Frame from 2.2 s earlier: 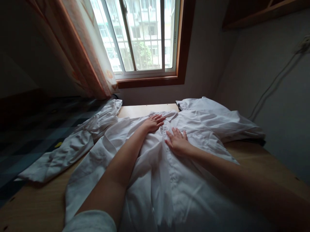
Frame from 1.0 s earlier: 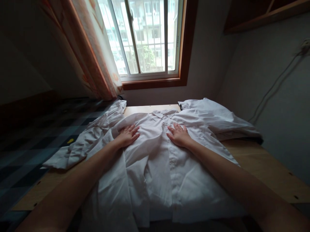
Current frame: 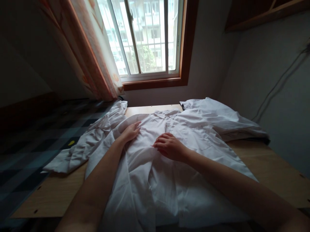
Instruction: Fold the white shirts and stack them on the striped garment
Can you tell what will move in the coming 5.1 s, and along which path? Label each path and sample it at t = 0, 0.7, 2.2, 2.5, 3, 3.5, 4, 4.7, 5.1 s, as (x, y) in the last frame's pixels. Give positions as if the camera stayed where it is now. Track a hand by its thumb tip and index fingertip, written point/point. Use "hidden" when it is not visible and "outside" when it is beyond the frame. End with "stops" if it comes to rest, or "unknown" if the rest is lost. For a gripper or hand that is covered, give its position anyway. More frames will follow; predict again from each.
right hand: (158, 149)/(153, 148) (164, 150)/(160, 151) (158, 147)/(149, 141) (157, 148)/(151, 148) (162, 149)/(162, 152) (165, 146)/(168, 149) (165, 142)/(167, 148) (173, 136)/(172, 135) (170, 141)/(170, 136)

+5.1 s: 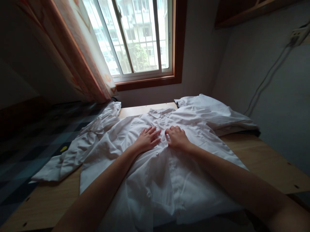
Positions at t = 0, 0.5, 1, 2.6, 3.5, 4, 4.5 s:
left hand: (160, 140)/(160, 131) (160, 139)/(161, 131) (163, 144)/(165, 135) (151, 126)/(146, 126) (160, 129)/(161, 126) (155, 126)/(150, 121) (152, 126)/(146, 122)
right hand: (166, 140)/(166, 135) (169, 135)/(169, 134) (168, 130)/(166, 132) (166, 137)/(164, 137) (166, 137)/(164, 138) (169, 132)/(165, 129) (165, 135)/(166, 128)

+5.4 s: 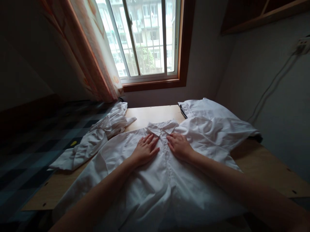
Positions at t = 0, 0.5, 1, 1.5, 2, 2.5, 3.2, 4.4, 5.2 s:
white button-up shirt: (164, 177) (166, 174) (165, 171) (165, 170) (164, 171) (165, 172) (167, 170) (166, 171) (165, 172)
left hand: (159, 147)/(158, 138) (166, 142)/(164, 133) (164, 141)/(164, 134) (165, 149)/(167, 143) (172, 149)/(172, 139) unknown
right hand: (169, 143)/(167, 137) (170, 138)/(168, 134) (170, 139)/(167, 135) (168, 144)/(166, 137) (181, 128)/(178, 128) (200, 122)/(202, 119) (212, 116)/(212, 116) (174, 127)/(178, 122) (174, 127)/(172, 121)

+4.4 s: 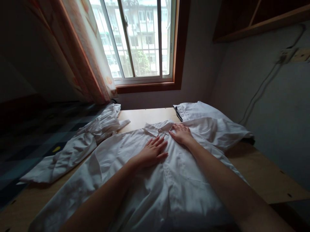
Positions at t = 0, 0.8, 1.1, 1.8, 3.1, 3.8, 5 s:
left hand: (168, 154)/(168, 143) (147, 136)/(148, 134) (148, 137)/(146, 132) (143, 134)/(138, 130) (157, 133)/(160, 133) stops
right hand: (169, 131)/(173, 125) (170, 131)/(167, 124) (164, 136)/(161, 130) (165, 131)/(165, 134) (166, 132)/(162, 129) (164, 132)/(163, 132) (163, 131)/(163, 131)

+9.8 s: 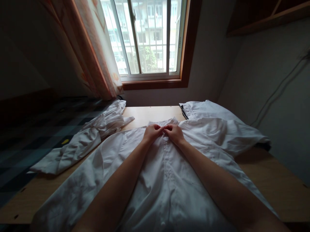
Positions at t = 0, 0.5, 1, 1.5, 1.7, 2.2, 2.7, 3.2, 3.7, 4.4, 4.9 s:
left hand: (164, 127)/(162, 132) (162, 128)/(162, 131) (161, 128)/(162, 129) (162, 128)/(160, 126) stops

